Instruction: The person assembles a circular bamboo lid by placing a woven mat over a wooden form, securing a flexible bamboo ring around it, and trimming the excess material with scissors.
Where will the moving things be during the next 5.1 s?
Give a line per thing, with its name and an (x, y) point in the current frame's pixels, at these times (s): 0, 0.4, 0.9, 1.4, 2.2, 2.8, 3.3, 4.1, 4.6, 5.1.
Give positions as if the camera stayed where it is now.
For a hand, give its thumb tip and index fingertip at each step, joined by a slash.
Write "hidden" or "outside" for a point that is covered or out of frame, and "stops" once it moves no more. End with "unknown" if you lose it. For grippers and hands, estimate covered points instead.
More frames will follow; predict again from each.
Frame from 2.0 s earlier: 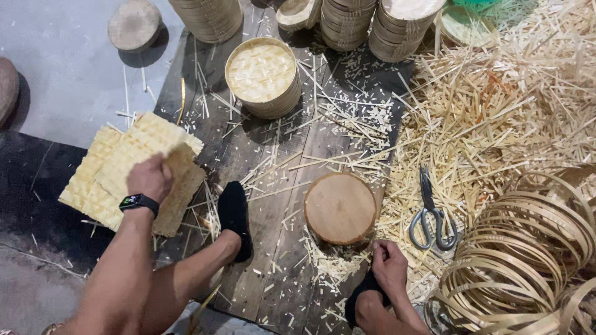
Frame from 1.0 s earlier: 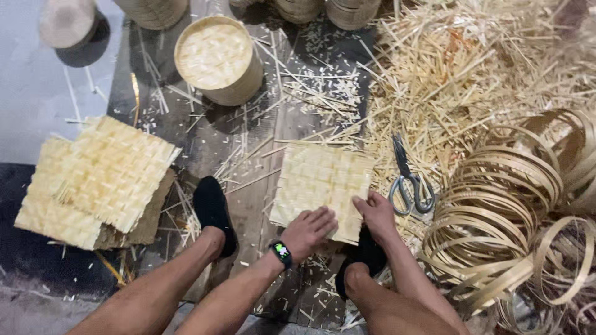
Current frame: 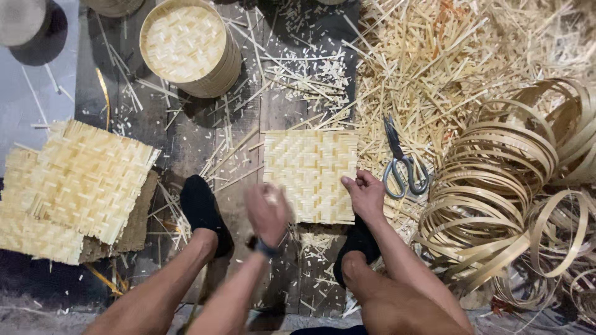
flexible bamboo ring: (559, 234) (559, 234) (579, 235) (504, 216) (362, 230) (344, 230) (331, 199) (307, 164) stops
left hand: (283, 185)/(270, 185) (307, 211)/(306, 214) (305, 208)/(308, 210) (381, 201)/(374, 184) (317, 167)/(306, 196) (292, 166)/(298, 192) (260, 144)/(266, 170) (269, 156)/(270, 152) (268, 163)/(265, 159) (272, 164)/(268, 157)
right hand: (344, 178)/(348, 172) (345, 175)/(349, 169) (521, 228)/(545, 225) (583, 248)/(569, 242) (427, 186)/(420, 208) (401, 182)/(413, 213) (419, 159)/(404, 184) (342, 164)/(348, 158) (344, 163)/(349, 157) (348, 162)/(353, 158)

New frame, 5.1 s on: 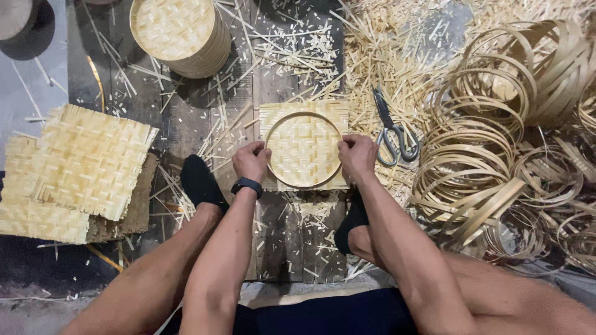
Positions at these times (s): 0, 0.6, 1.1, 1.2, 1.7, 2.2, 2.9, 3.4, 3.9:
woven bamboo mat: (304, 147) (304, 147) (304, 147) (304, 147) (322, 151) (321, 152) (316, 165) (310, 165) (310, 170)
flexible bamboo ring: (304, 150) (308, 155) (303, 157) (304, 159) (317, 162) (316, 160) (315, 165) (310, 165) (310, 169)
left hand: (266, 150)/(261, 143) (271, 154)/(264, 148) (268, 157)/(263, 153) (269, 158)/(264, 154) (317, 125)/(317, 118) (314, 124)/(314, 122) (312, 126)/(312, 124) (312, 123)/(309, 128) (312, 128)/(310, 131)
right hand: (341, 142)/(345, 137) (345, 145)/(347, 143) (343, 149)/(347, 148) (343, 152)/(346, 150) (292, 199)/(300, 164) (295, 199)/(299, 169) (319, 128)/(322, 115) (321, 123)/(320, 124) (327, 130)/(326, 144)

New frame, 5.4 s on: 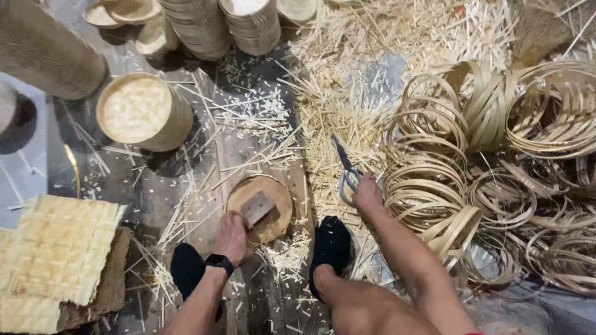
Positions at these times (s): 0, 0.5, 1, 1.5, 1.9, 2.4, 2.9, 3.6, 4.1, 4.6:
flexible bamboo ring: (260, 209) (263, 201) (266, 203) (269, 193) (269, 199) (267, 200) (264, 201) (256, 215) (262, 201) (271, 202)
round wooden form: (260, 209) (263, 201) (266, 203) (269, 193) (269, 199) (267, 200) (264, 201) (256, 215) (262, 201) (271, 202)
metal scissors: (349, 171) (389, 199) (393, 87) (362, 182) (327, 194) (312, 213) (309, 210) (294, 208) (322, 201) (319, 187)
left hand: (246, 233)/(241, 221) (275, 212)/(258, 187) (278, 215)/(261, 188) (287, 200)/(269, 180) (281, 211)/(273, 183) (281, 216)/(277, 185) (279, 207)/(275, 188) (266, 233)/(264, 204) (280, 209)/(260, 187) (285, 214)/(259, 188)
right hand: (357, 194)/(366, 179) (388, 199)/(398, 197) (393, 101)/(403, 98) (346, 201)/(359, 211) (323, 208)/(338, 195) (310, 221)/(316, 231) (308, 221)/(316, 235) (287, 216)/(298, 228) (326, 216)/(341, 199) (324, 196)/(341, 187)

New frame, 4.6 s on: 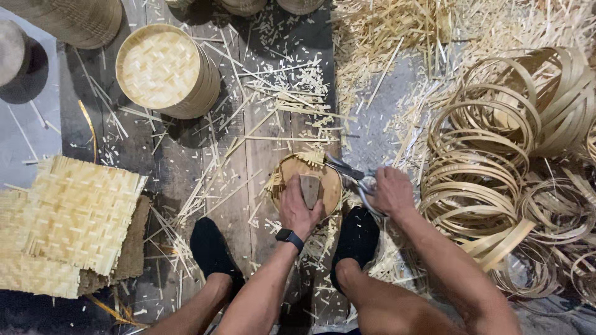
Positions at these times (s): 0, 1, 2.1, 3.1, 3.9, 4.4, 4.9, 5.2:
flexible bamboo ring: (306, 188) (304, 196) (301, 195) (303, 197) (298, 197) (297, 202) (299, 203) (295, 199)
round wooden form: (306, 188) (304, 196) (301, 195) (303, 197) (298, 197) (297, 202) (299, 205) (295, 199)
metal scissors: (359, 178) (344, 175) (345, 173) (339, 175) (346, 177) stops
left hand: (319, 202)/(295, 172) (301, 216)/(309, 182) (314, 208)/(312, 188) (317, 209)/(315, 193) (309, 207)/(305, 178) (305, 215)/(316, 191) (310, 216)/(308, 184) (312, 216)/(309, 186)
right hand: (361, 188)/(381, 180) (360, 185)/(372, 178) (366, 185)/(374, 175) stops

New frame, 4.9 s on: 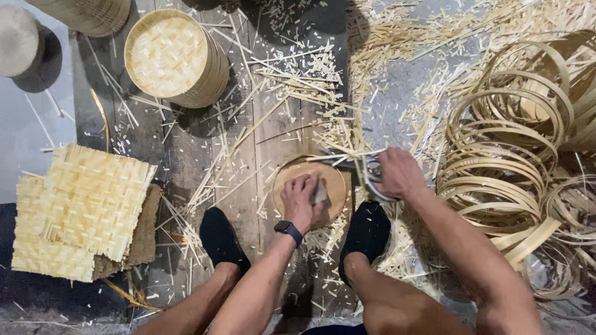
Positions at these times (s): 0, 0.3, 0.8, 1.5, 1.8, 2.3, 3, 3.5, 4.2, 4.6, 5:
flexible bamboo ring: (310, 192) (306, 187) (308, 187) (313, 188) (319, 191) (320, 193) (318, 191) (313, 179) (330, 180) (329, 176) (333, 186)
round wooden form: (310, 194) (306, 187) (308, 187) (313, 188) (320, 190) (321, 192) (317, 192) (313, 180) (337, 184) (337, 180) (342, 191)
metal scissors: (359, 164) (358, 164) (359, 164) (394, 146) (403, 151) stops
left hand: (321, 205)/(320, 172) (324, 205)/(321, 174) (324, 203)/(327, 189) (315, 174)/(310, 157) (319, 157)/(312, 153) (312, 152)/(306, 149) (283, 183)/(281, 182) (296, 199)/(299, 197) (327, 168)/(327, 154) (318, 157)/(317, 151) (321, 180)/(322, 160)
right hand: (370, 175)/(384, 162) (378, 170)/(387, 162) (376, 173)/(386, 166) (391, 167)/(411, 166) (365, 179)/(367, 173) (350, 181)/(358, 180) (351, 190)/(351, 191) (341, 193)/(343, 202) (331, 193)/(340, 179) (326, 192)/(336, 180) (339, 195)/(344, 189)

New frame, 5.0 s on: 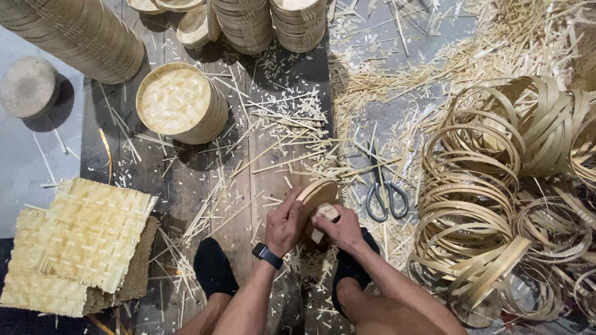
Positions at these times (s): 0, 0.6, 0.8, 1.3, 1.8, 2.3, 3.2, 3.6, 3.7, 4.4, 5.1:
woven bamboo mat: hidden (244, 193) (254, 204) (301, 200) (294, 185) (156, 90) (164, 92) stops
flexible bamboo ring: (311, 209) (244, 193) (254, 204) (301, 200) (294, 185) (156, 90) (164, 92) stops
round wooden form: (317, 210) (305, 200) (307, 208) (318, 229) (297, 209) (297, 209) (297, 209) (297, 209) (297, 209) hidden hidden
woven bamboo mat: (94, 234) (94, 234) (94, 234) (94, 234) (94, 234) (94, 234) (94, 234) (76, 225) (29, 225) (306, 202) (302, 200)
left hand: (299, 203)/(299, 186) (196, 183)/(211, 196) (210, 188)/(220, 196) (268, 172)/(265, 170) (286, 224)/(295, 213) (176, 131)/(180, 117) (157, 209)/(102, 182) (77, 231)/(76, 222) (24, 222)/(26, 224) (300, 232)/(297, 217) (269, 205)/(264, 203)
right hand: (318, 220)/(323, 215) (311, 215)/(319, 191) (323, 236)/(327, 198) (352, 210)/(338, 208) (347, 213)/(336, 214) (343, 214)/(334, 219) (342, 215)/(333, 219) (346, 216)/(336, 219) (345, 216)/(335, 220) (341, 204)/(343, 198) (338, 204)/(341, 201)

